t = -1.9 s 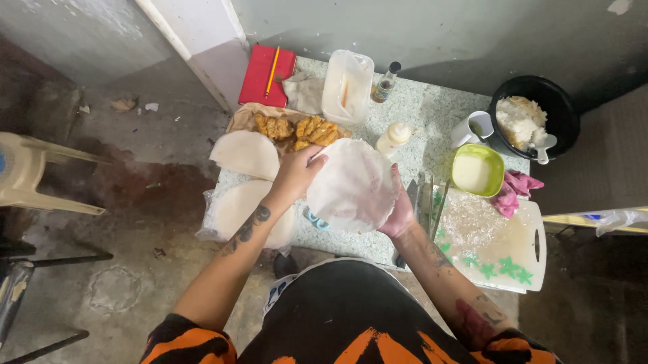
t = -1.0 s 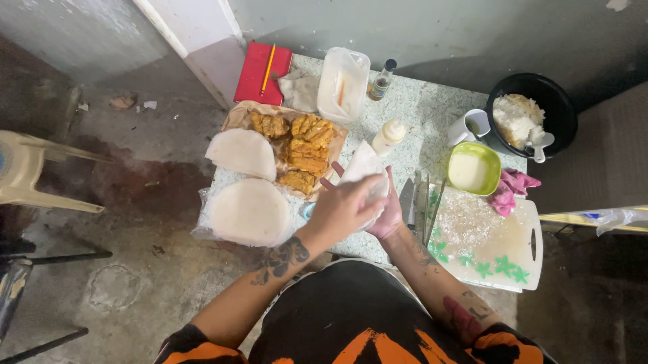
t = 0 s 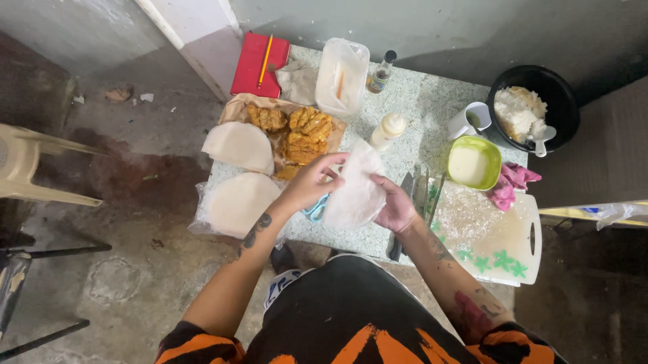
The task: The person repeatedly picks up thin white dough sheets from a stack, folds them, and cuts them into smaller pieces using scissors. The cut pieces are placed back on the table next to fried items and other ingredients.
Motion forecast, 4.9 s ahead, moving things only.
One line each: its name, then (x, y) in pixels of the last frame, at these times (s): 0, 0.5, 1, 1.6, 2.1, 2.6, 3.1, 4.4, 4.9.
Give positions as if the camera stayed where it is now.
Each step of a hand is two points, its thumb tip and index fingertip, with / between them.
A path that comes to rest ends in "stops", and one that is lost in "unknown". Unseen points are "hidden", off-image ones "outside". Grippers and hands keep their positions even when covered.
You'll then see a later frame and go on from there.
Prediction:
light blue-handled scissors: (319, 207) (329, 191) (336, 195) (357, 212) (363, 206) (358, 204) (355, 202) (340, 187) (346, 182)
thin white dough sheet: (356, 188) (395, 184) (418, 162) (422, 144) (420, 141) (416, 139) (399, 147) (374, 161) (374, 159)
left hand: (340, 184)/(347, 158) (313, 209)/(312, 204) (323, 233)/(333, 227) (321, 246)/(351, 245) (330, 241)/(356, 241) (327, 240)/(340, 245) (337, 236)/(346, 240) (326, 224)/(347, 228) (345, 224)/(345, 227)
right hand: (373, 177)/(354, 173) (416, 173)/(383, 162) (441, 154)/(417, 136) (448, 139)/(423, 115) (450, 132)/(417, 110) (446, 129)/(410, 110) (428, 138)/(392, 119) (393, 160)/(365, 156) (388, 160)/(359, 155)

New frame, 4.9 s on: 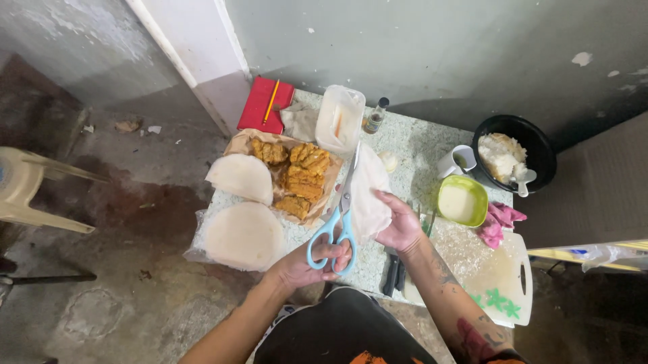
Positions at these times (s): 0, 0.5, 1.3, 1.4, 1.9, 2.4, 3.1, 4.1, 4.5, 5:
light blue-handled scissors: (342, 209) (324, 208) (322, 225) (321, 228) (310, 226) stops
thin white dough sheet: (369, 192) (372, 202) (361, 205) (355, 204) (283, 192) (239, 174) stops
thin white dough sheet: (244, 236) (244, 236) (244, 236) (244, 236) (244, 236) (244, 236) (244, 236) (244, 236) (239, 221) (255, 206)
left hand: (340, 250)/(340, 254) (322, 225)/(319, 233) (308, 236)/(308, 232) (309, 239)/(309, 233) (254, 168)/(262, 162) (217, 166)/(218, 163) (221, 178)/(228, 167) (224, 224)/(221, 220) (218, 216)/(234, 209) (218, 185)/(235, 177)
right hand: (381, 193)/(355, 188) (389, 197)/(361, 187) (377, 191)/(355, 188) (368, 188)/(346, 185) (283, 172)/(277, 176) (248, 179)/(248, 176) (249, 191)/(244, 173) (245, 241)/(242, 217) (252, 228)/(254, 211) (276, 199)/(265, 194)

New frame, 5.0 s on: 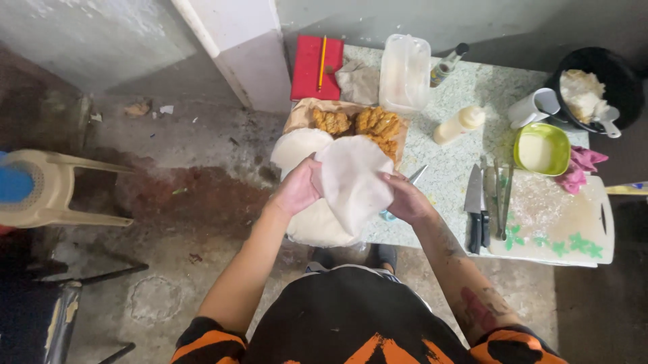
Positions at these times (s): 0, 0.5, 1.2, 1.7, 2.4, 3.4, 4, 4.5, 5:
thin white dough sheet: (355, 182) (399, 178) (492, 147) (503, 156) (481, 153) (484, 151) (453, 164) (473, 160) (508, 142)
left hand: (320, 165)/(334, 154) (380, 175)/(381, 165) (437, 150)/(452, 143) (462, 145)/(464, 143) (498, 146)/(479, 127) (484, 136)/(474, 117) (464, 148)/(455, 127) (466, 179)/(483, 125) (388, 186)/(383, 182)
right hand: (386, 173)/(365, 168) (438, 159)/(418, 156) (564, 124)/(567, 127) (545, 144)/(554, 150) (531, 129)/(508, 99) (523, 157)/(497, 127) (479, 147)/(446, 146) (496, 143)/(463, 142) (554, 133)/(498, 115)

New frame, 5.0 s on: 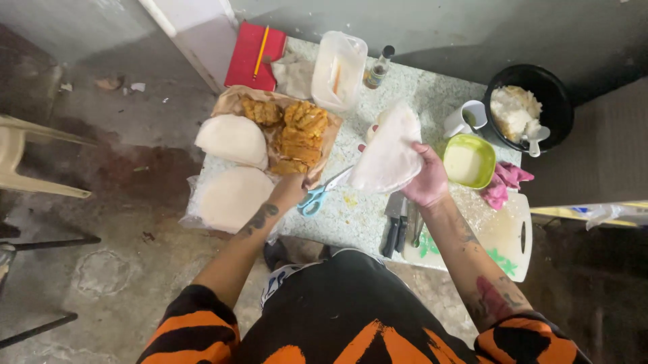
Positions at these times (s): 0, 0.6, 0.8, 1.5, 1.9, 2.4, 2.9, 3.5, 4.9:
light blue-handled scissors: (321, 192) (324, 189) (315, 179) (323, 192) (324, 192) (332, 185) (329, 183) (332, 182) (330, 166)
thin white dough sheet: (389, 153) (402, 151) (407, 139) (404, 122) (409, 121) (393, 126) (395, 121) (381, 133) (364, 148)
left hand: (312, 188)/(309, 183) (320, 202)/(310, 201) (312, 214)/(323, 214) (300, 234)/(332, 235) (300, 235)/(333, 237) (313, 229)/(348, 228) (322, 225)/(319, 231) (326, 224)/(337, 227) (317, 197)/(337, 208)
right hand: (418, 147)/(381, 124) (438, 146)/(398, 121) (435, 142)/(398, 113) (431, 126)/(403, 90) (438, 126)/(409, 88) (423, 130)/(395, 90) (427, 125)/(395, 92) (412, 135)/(378, 108) (386, 157)/(356, 141)

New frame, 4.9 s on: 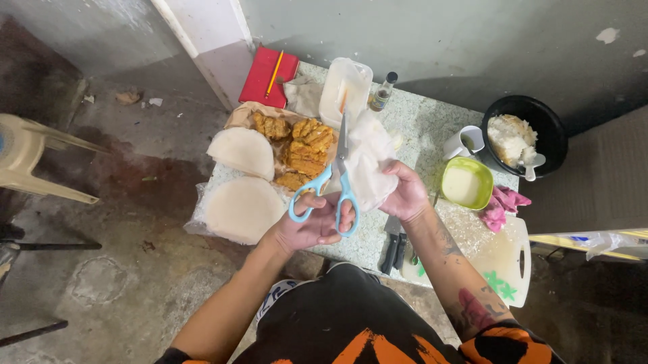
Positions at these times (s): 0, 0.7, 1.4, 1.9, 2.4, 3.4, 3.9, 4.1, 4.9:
light blue-handled scissors: (336, 172) (324, 170) (327, 200) (310, 202) stops
thin white dough sheet: (369, 160) (386, 163) (390, 177) (360, 182) (265, 174) (236, 146) stops
thin white dough sheet: (244, 209) (244, 209) (244, 209) (244, 209) (244, 209) (244, 209) (244, 209) (244, 209) (243, 187)
left hand: (323, 200)/(341, 212) (322, 190)/(326, 200) (308, 217)/(311, 210) (315, 163)/(315, 164) (250, 161)/(244, 158) (229, 155)/(234, 138) (220, 186)/(220, 177) (220, 190)/(219, 182) (223, 177)/(244, 168)
right hand: (389, 169)/(361, 154) (409, 168)/(389, 155) (414, 177)/(387, 161) (377, 166)/(351, 165) (269, 163)/(265, 170) (253, 176)/(251, 155) (250, 196)/(248, 179) (250, 209)/(248, 189) (273, 173)/(271, 173)

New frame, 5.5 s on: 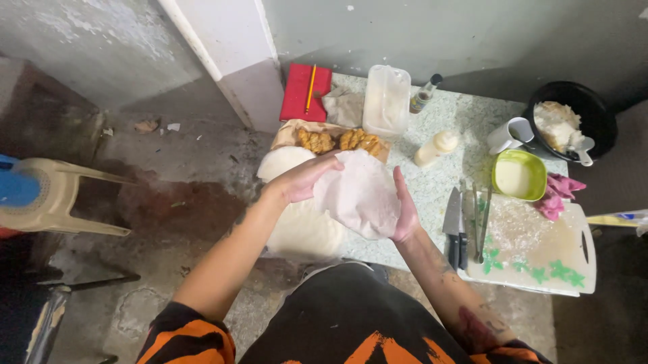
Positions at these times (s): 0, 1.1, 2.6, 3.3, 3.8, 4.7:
light blue-handled scissors: (374, 217) (374, 217) (374, 217) (374, 217) (377, 210) (399, 218)
thin white dough sheet: (358, 193) (413, 181) (427, 192) (420, 192) (460, 178) (472, 144)
left hand: (342, 167)/(359, 160) (382, 169)/(376, 166) (416, 187)/(418, 173) (416, 189)/(421, 160) (363, 229)/(359, 222) (383, 262)/(400, 254)
right hand: (398, 168)/(361, 168) (472, 150)/(422, 158) (475, 154)/(425, 153) (442, 184)/(413, 180) (486, 174)/(447, 161) (503, 137)/(462, 119)

